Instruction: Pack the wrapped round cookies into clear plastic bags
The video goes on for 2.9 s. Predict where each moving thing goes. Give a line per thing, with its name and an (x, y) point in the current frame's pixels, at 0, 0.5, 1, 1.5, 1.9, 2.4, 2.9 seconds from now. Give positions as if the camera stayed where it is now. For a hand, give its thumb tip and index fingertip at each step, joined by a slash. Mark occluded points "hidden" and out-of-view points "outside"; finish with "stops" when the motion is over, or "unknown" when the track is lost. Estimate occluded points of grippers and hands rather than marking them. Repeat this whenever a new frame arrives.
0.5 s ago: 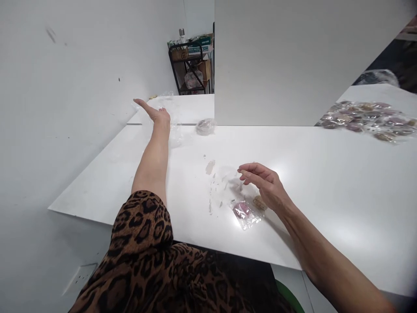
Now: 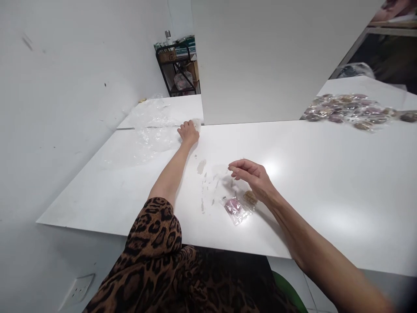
clear plastic cookie bundle wrap: (195, 125) (232, 161) (235, 188) (252, 176) (256, 176) (244, 213) (227, 216)
left hand: (195, 132)/(193, 122) (218, 148)/(221, 151) (232, 168)/(232, 174) (227, 163)/(235, 164) (214, 153)/(219, 157) (202, 150)/(212, 157) unknown
right hand: (232, 168)/(230, 168) (240, 159)/(243, 149) (239, 168)/(242, 159) (264, 148)/(265, 152) (299, 153)/(288, 157) (257, 161)/(252, 151) (257, 144)/(259, 157)

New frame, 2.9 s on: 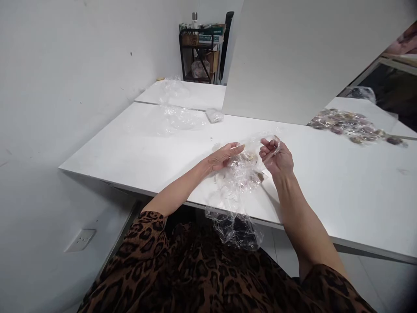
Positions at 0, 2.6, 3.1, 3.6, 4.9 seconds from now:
clear plastic cookie bundle wrap: (240, 183) (301, 89) (227, 133) hidden (155, 94)
clear plastic cookie bundle wrap: (214, 115) (214, 115) (214, 115) (214, 115) (245, 150)

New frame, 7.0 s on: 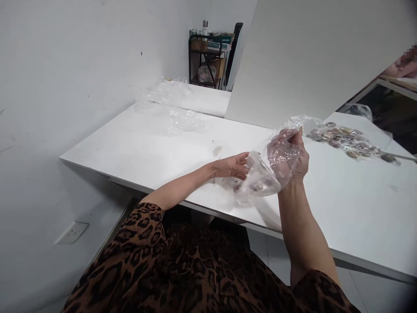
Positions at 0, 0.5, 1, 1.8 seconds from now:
clear plastic cookie bundle wrap: (274, 161) (240, 142) (257, 147) (262, 163)
wrapped purple cookie: hidden (235, 148) (253, 150) (251, 157)
left hand: (251, 169)/(256, 157) (234, 139)/(230, 139) (240, 140)/(233, 135) (237, 142)/(240, 142)
right hand: (297, 130)/(292, 132) (259, 157)/(258, 153) (267, 143)/(263, 144) unknown

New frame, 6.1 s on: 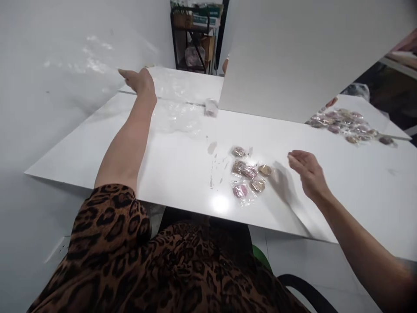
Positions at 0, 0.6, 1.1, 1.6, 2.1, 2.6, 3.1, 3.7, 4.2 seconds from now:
wrapped pink cookie: (241, 190) (239, 190) (240, 178) (240, 176) (241, 176) (245, 183) (249, 172) (302, 174) hidden
wrapped brown patterned cookie: (239, 168) hidden hidden hidden hidden hidden hidden (238, 174) (238, 176)
wrapped golden cookie: (265, 170) (261, 182) (267, 182) hidden hidden hidden hidden hidden hidden
clear plastic cookie bundle wrap: (98, 61) (103, 110) stops
wrapped purple cookie: (250, 173) (245, 176) hidden hidden hidden hidden (252, 170) (306, 173) hidden
wrapped brown cookie: (239, 152) (239, 152) (239, 152) (239, 152) (239, 152) (245, 154) (256, 169) hidden hidden
left hand: (156, 62)/(142, 47) (245, 198)/(251, 168) (250, 189)/(244, 169) (249, 187)/(245, 169) (250, 187)/(249, 166) (248, 192)/(246, 179) (242, 179)/(241, 168) (244, 182)/(242, 171) (243, 181)/(243, 173)
right hand: (288, 158)/(292, 153) (244, 201)/(250, 168) (258, 188)/(259, 174) unknown

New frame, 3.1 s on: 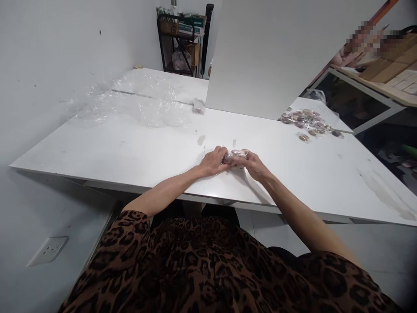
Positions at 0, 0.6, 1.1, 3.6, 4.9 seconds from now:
wrapped pink cookie: (233, 159) (276, 160) hidden hidden hidden
wrapped purple cookie: (236, 157) (278, 159) hidden hidden hidden
clear plastic cookie bundle wrap: (199, 106) (199, 106) (199, 106) (199, 106) (240, 115)
left hand: (228, 166)/(227, 157) (230, 168)/(228, 159) (229, 167)/(228, 160) (264, 162)/(262, 160) (265, 160)/(265, 159)
right hand: (233, 158)/(237, 155) (277, 149)/(282, 149) (287, 120)/(292, 120) (307, 114)/(310, 110) (244, 111)/(248, 113)

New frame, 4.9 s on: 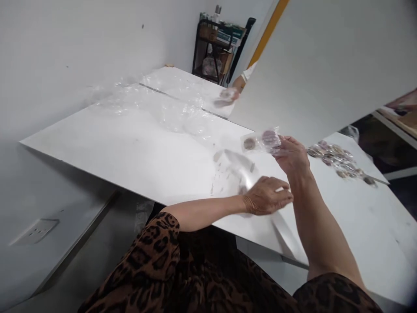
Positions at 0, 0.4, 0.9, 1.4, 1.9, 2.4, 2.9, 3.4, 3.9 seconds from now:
clear plastic cookie bundle wrap: (270, 139) (285, 168) (271, 165) (291, 170) (270, 163) (271, 185) (268, 187) (267, 196) (259, 188)
left hand: (291, 199)/(289, 196) (279, 170)/(267, 159) (260, 148)/(264, 160) (270, 154)/(266, 160) (245, 134)/(243, 141) (267, 219)/(260, 216) (268, 212)/(262, 208) (275, 253)/(261, 243) (268, 191)/(263, 180)
right hand: (277, 136)/(280, 139) (286, 156)/(287, 160) (292, 161)/(285, 162) (332, 168)/(308, 166) (317, 167)/(312, 172) (296, 166)/(299, 165) (271, 176)/(272, 177) (289, 167)/(294, 169) (292, 160)/(288, 165)

